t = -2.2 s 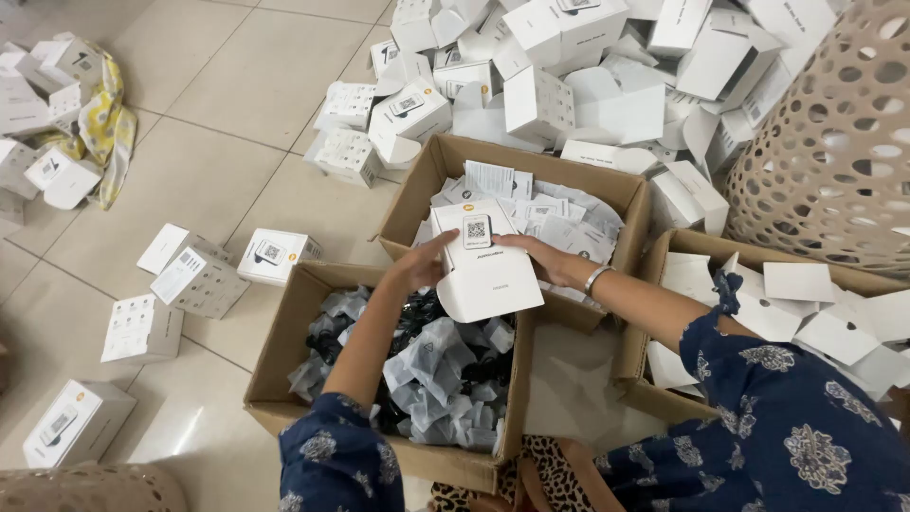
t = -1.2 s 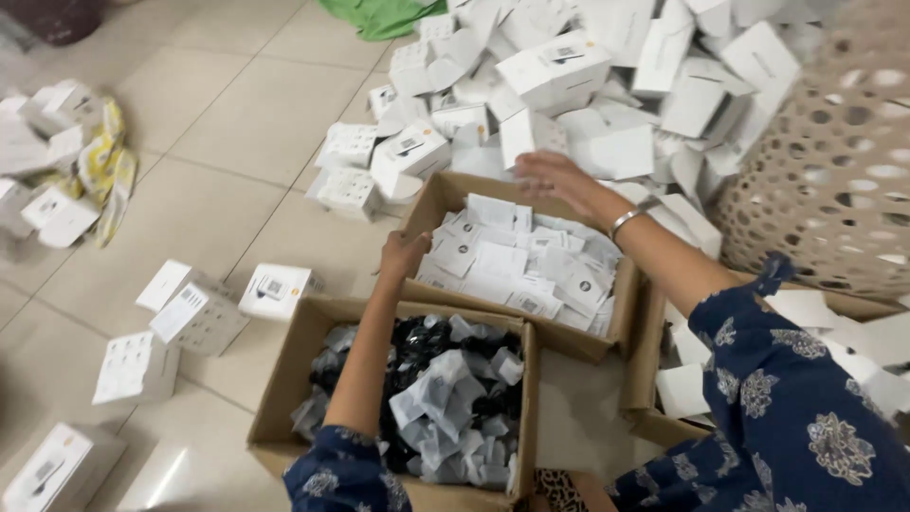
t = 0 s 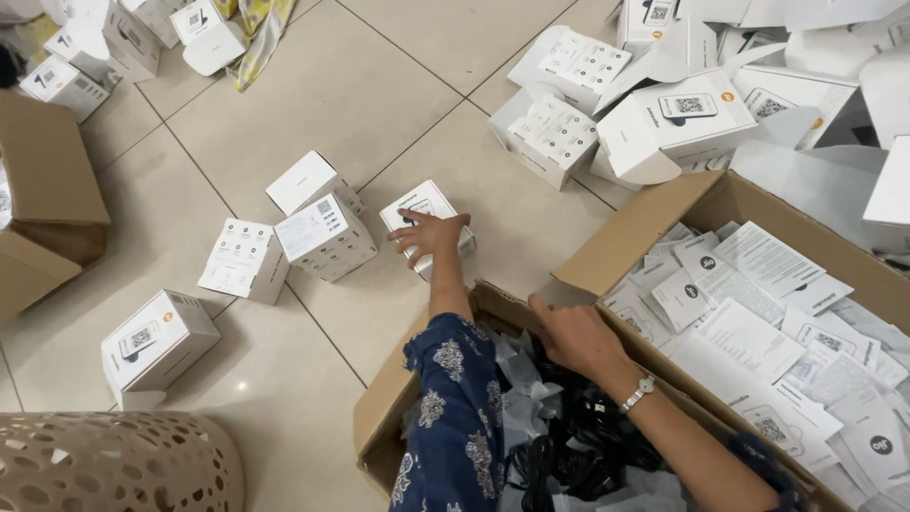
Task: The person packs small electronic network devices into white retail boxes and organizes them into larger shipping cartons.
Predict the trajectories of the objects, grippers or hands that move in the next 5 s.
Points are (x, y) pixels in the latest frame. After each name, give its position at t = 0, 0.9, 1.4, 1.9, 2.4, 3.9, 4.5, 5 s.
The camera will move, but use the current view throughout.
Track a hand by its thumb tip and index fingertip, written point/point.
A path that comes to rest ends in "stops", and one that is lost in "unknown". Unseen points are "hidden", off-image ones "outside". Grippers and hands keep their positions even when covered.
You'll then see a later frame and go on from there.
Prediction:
white retail box: (425, 223) (796, 422) (791, 430) (830, 505) (710, 415) outside outside outside
white cardboard cover insert: hidden hidden hidden hidden (726, 420) outside outside hidden
left hand: (469, 220)/(394, 214) (725, 500)/(867, 420) (688, 497)/(819, 419) (787, 443)/(791, 377) (601, 276)/(566, 265) outside outside outside
right hand: (546, 334)/(541, 303) outside/(845, 316) (846, 421)/(833, 371) outside (769, 475)/(737, 425) outside outside outside

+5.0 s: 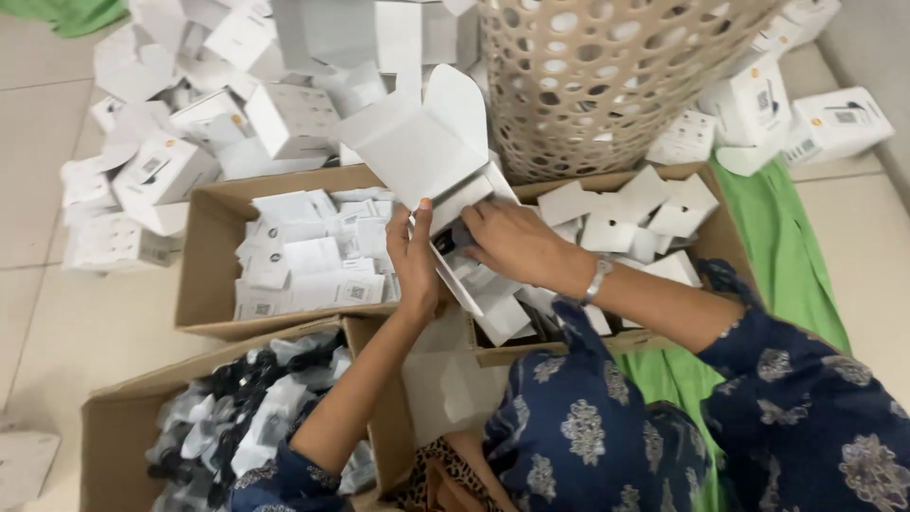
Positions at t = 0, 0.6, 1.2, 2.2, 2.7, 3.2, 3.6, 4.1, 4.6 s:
white retail box: (469, 235) (233, 261) (96, 328) (335, 218) (493, 49) (451, 111) (309, 198) (257, 256) (300, 290)
wrapped charger with black cable: (455, 239) (211, 257) hidden hidden hidden hidden hidden hidden hidden
white cardboard inner tray: (476, 270) (241, 273) (101, 333) outside outside hidden hidden hidden hidden
white instruction booklet: hidden hidden hidden (341, 229) (497, 68) (454, 129) (317, 239) (272, 298) (312, 330)
left hand: (424, 205)/(427, 204) (139, 223)/(158, 227) outside (242, 185)/(258, 191) outside/(407, 20) (355, 38)/(379, 71) (210, 117)/(248, 124) (161, 193)/(199, 200) (242, 232)/(263, 243)
right hand: (466, 250)/(470, 223) (209, 276)/(216, 254) (198, 334)/(207, 319) outside outside unknown

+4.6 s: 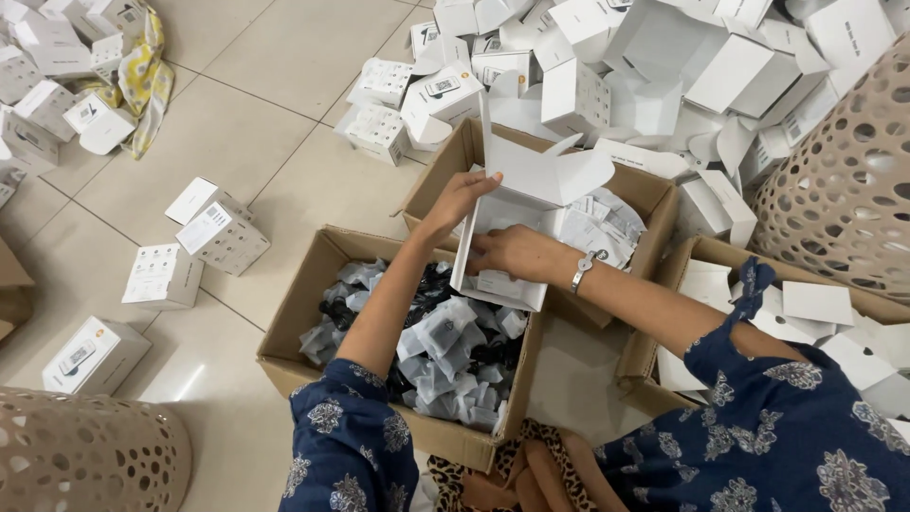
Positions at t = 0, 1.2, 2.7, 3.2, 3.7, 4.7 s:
white retail box: (508, 245) (452, 222) (484, 223) (463, 226) (489, 224) (494, 244)
white instruction booklet: (500, 282) (558, 211) hidden hidden hidden hidden
small white paper slip: hidden hidden (501, 250) (530, 173) hidden hidden
left hand: (498, 176)/(501, 193) (419, 164)/(418, 191) (448, 191)/(445, 183) (424, 188)/(419, 170) (471, 198)/(453, 157) (476, 213)/(470, 221)
right hand: (497, 267)/(468, 273) (562, 211)/(557, 191) (504, 276)/(493, 254) (506, 192)/(513, 184) (543, 137)/(528, 153) (511, 222)/(518, 217)

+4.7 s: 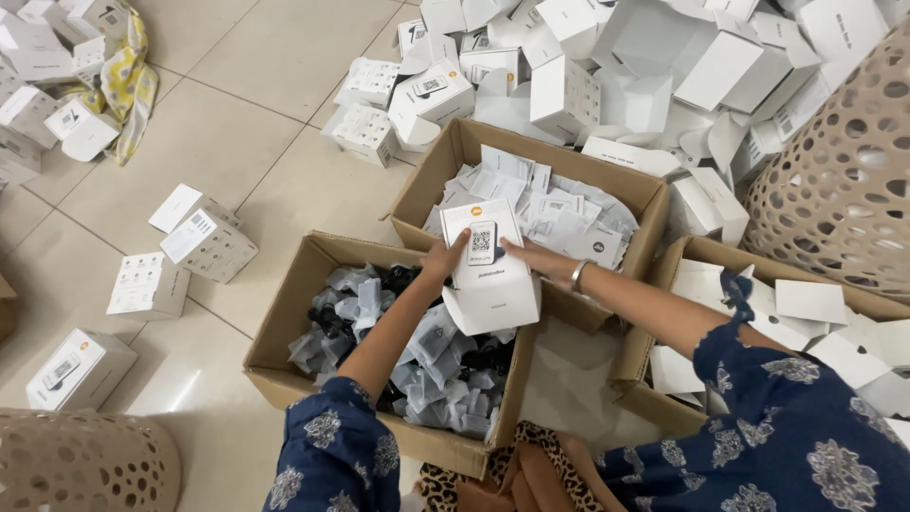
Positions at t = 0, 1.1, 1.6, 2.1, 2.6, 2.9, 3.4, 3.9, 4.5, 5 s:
white retail box: (209, 246) (209, 246) (209, 246) (223, 239) (247, 242) (264, 185) (401, 143) (456, 182) (466, 215) (461, 233)
left hand: (468, 231)/(462, 239) (432, 202)/(432, 210) (294, 237)/(275, 240) (248, 221)/(189, 239) (271, 231)/(213, 240) (231, 202)/(212, 203) (332, 140)/(389, 156) (414, 172)/(436, 174) (447, 209)/(445, 174) (449, 163)/(448, 174)
right hand: (504, 242)/(512, 235) (578, 123)/(575, 125) (348, 292)/(335, 242) (344, 248)/(323, 246) (345, 249)/(324, 236) (334, 233)/(347, 190) (422, 193)/(439, 115) (486, 152)/(490, 139) (490, 164)/(495, 148) (467, 162)/(462, 144)

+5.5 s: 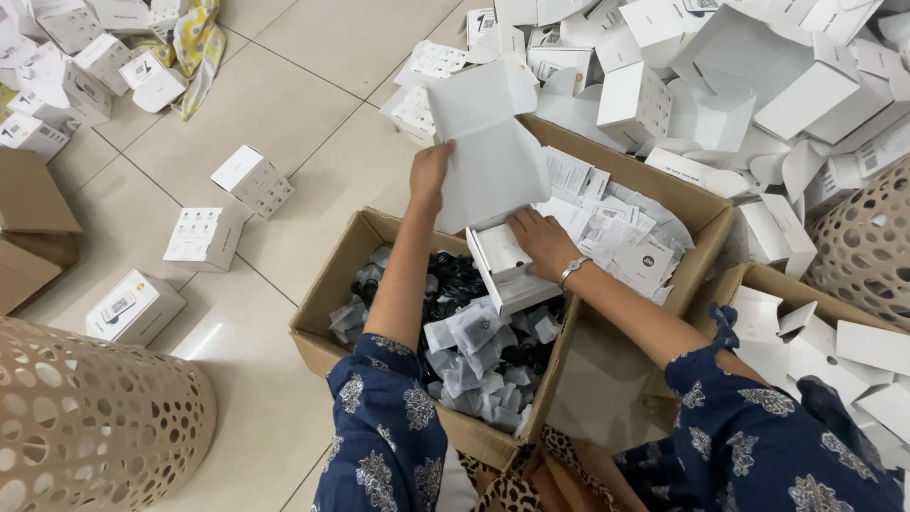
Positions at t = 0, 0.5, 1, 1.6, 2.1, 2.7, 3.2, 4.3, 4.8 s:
white retail box: (512, 263) (517, 265) (525, 247) (777, 364) (804, 400) (663, 270) (480, 211) (478, 232) (689, 185)
white cardboard cover insert: (503, 250) (507, 251) (615, 177) outside outside hidden hidden hidden hidden
wrapped charger with black cable: hidden hidden (522, 228) (752, 342) (769, 376) (641, 258) (509, 186) hidden hidden
white cardboard inner tray: hidden hidden (526, 251) (750, 375) (769, 409) (642, 304) (480, 218) (473, 219) outside
white instruction booklet: hidden hidden hidden hidden hidden hidden hidden (477, 256) (657, 206)
left hand: (450, 142)/(451, 150) (485, 202)/(472, 209) (484, 172)/(484, 174) (712, 259)/(705, 262) (734, 291)/(730, 293) (597, 180)/(589, 199) (410, 138)/(415, 149) (422, 162)/(424, 173) (566, 114)/(570, 110)
right hand: (533, 272)/(510, 216) (531, 275)/(516, 221) (633, 235)/(638, 152) outside outside (627, 279)/(673, 223) (491, 200)/(538, 171) (496, 236)/(488, 231) outside

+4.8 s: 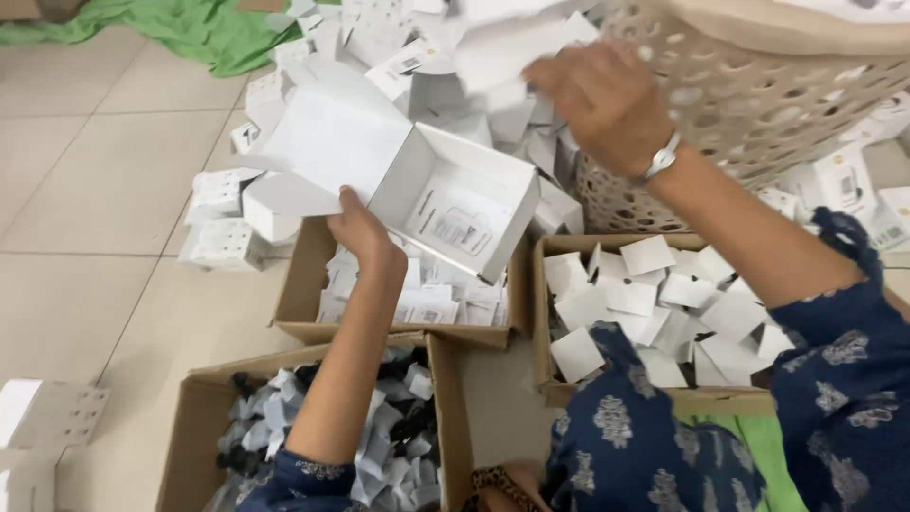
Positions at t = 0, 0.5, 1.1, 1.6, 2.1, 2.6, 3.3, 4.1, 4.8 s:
white retail box: (458, 202) (618, 157) (531, 204) (395, 261) (373, 292) (380, 300) (390, 276) (404, 295) (413, 325)
white instruction booklet: (455, 223) (600, 185) (518, 222) (400, 293) (368, 218) (406, 217) stops
left hand: (344, 187)/(352, 181) (507, 113)/(519, 117) (448, 142)/(456, 149) (311, 217)/(322, 226) (286, 257)/(298, 266) (301, 275)/(307, 279) (282, 242)/(335, 228) (349, 257)/(354, 263) (349, 269)/(335, 276)
right hand: (555, 82)/(537, 70) (700, 24)/(681, 3) (563, 98)/(571, 95) (404, 307)/(365, 258) (359, 246)/(357, 190) (442, 223)/(452, 212) (414, 248)/(394, 208) (416, 239)/(408, 239) (413, 287)/(412, 284)

